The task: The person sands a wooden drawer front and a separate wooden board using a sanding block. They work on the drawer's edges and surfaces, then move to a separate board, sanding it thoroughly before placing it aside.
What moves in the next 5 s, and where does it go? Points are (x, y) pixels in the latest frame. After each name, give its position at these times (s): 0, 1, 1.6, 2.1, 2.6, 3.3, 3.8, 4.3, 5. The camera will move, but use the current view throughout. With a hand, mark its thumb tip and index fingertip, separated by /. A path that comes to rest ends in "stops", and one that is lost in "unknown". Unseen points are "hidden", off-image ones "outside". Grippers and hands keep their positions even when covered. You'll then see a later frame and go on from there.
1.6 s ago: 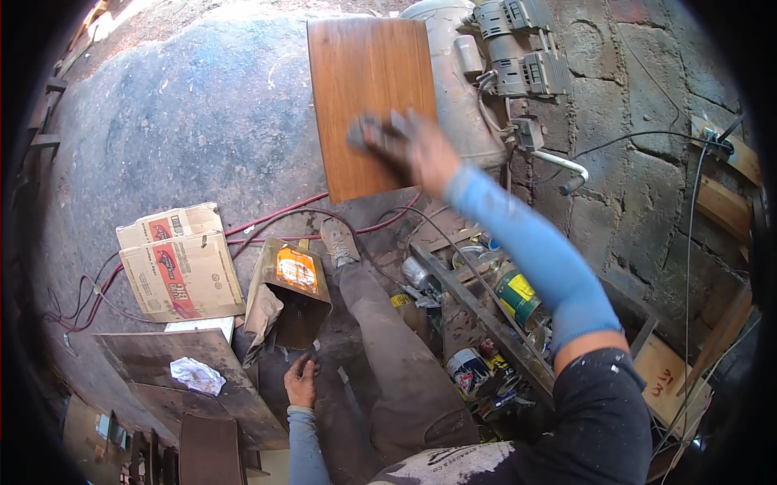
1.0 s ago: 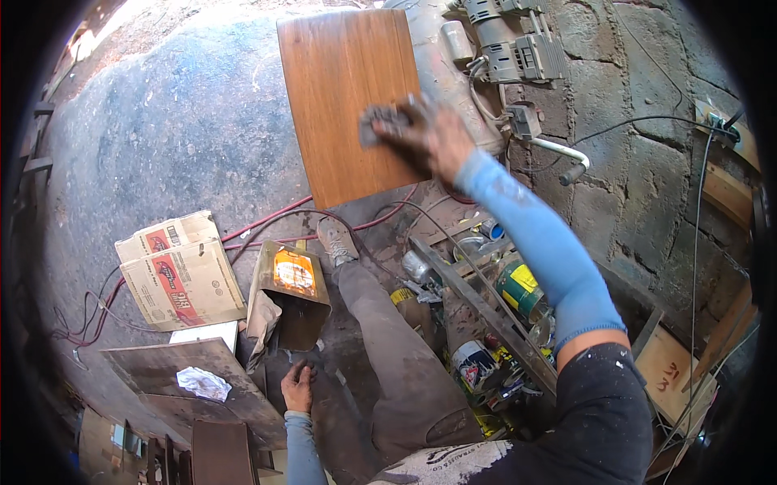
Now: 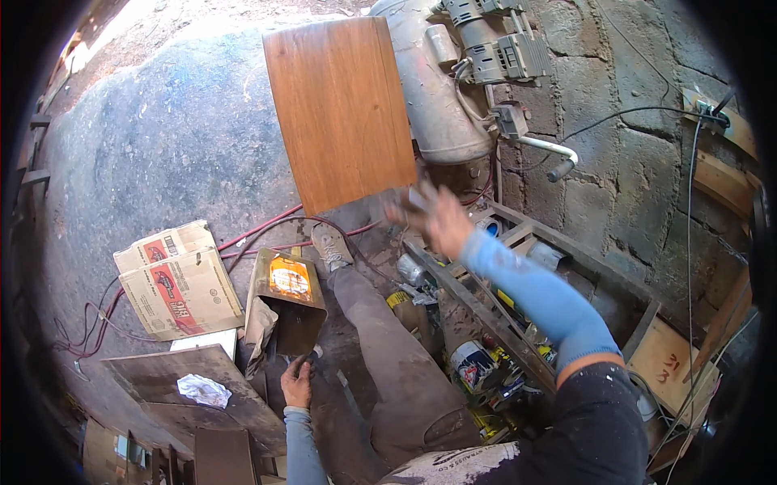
dark gray rag: (403, 211) outside (345, 255) (422, 6) (422, 210) (348, 94) (296, 7) (373, 274) (315, 180)
small dark sandpaper piece: (308, 358) (306, 361) (306, 368) (304, 373) (312, 359) (305, 365) (311, 361) (304, 366) (303, 367)
right hand: (429, 224)/(386, 207) outside/(285, 0) (367, 271)/(335, 258) (440, 16)/(413, 3) (445, 229)/(415, 214) (379, 122)/(348, 97) (282, 11)/outside (367, 280)/(377, 271) (324, 205)/(314, 186)

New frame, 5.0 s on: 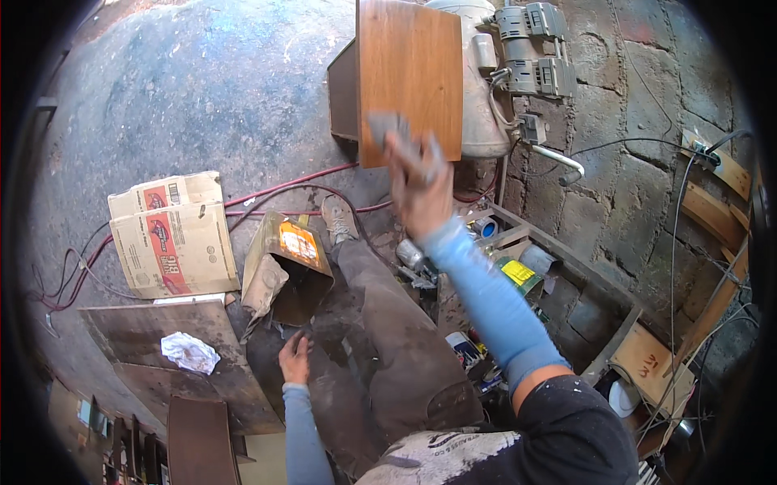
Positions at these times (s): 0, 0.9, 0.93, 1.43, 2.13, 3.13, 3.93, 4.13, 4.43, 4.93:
dark gray rag: (391, 131) (375, 135) (375, 135) (368, 136) (445, 107) (430, 255) outside outside (446, 7) (466, 177)
small dark sandpaper piece: (301, 337) (305, 340) (304, 340) (299, 337) (286, 344) (298, 342) (290, 341) (307, 331) (318, 330) (297, 332)
left hand: (303, 338)/(301, 332) (311, 337)/(309, 331) (309, 339)/(306, 333) (300, 340)/(297, 334) (291, 344)/(288, 338) (302, 342)/(298, 336) (297, 342)/(294, 336) (310, 336)/(306, 331) (327, 328)/(323, 321) (301, 332)/(298, 325)
right hand: (392, 156)/(392, 136) (378, 54)/(376, 40) (375, 31)/(378, 19) (368, 143)/(377, 145) (444, 114)/(450, 111) (441, 259)/(440, 252) outside outside outside (470, 173)/(466, 165)

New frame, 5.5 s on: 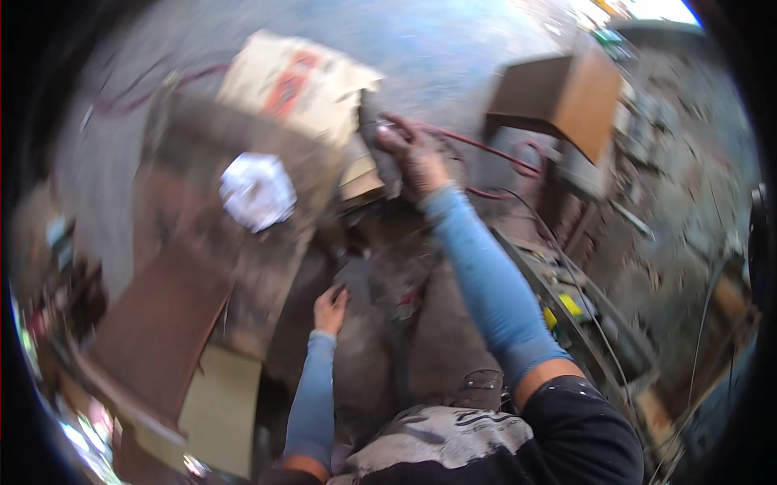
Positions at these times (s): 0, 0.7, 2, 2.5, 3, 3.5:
dark gray rag: (375, 136) (195, 142) (201, 196) stops
small dark sandpaper piece: (339, 291) (327, 357) hidden hidden hidden hidden
left hand: (342, 294)/(339, 287) (326, 356)/(327, 351) (303, 386)/(304, 380) (286, 382)/(287, 379) (296, 394)/(297, 389) (291, 379)/(290, 374)
right hand: (379, 135)/(378, 122) (258, 193)/(254, 160) (236, 218)/(220, 204) (407, 218)/(410, 211) (389, 203)/(394, 203) (375, 214)/(373, 213)

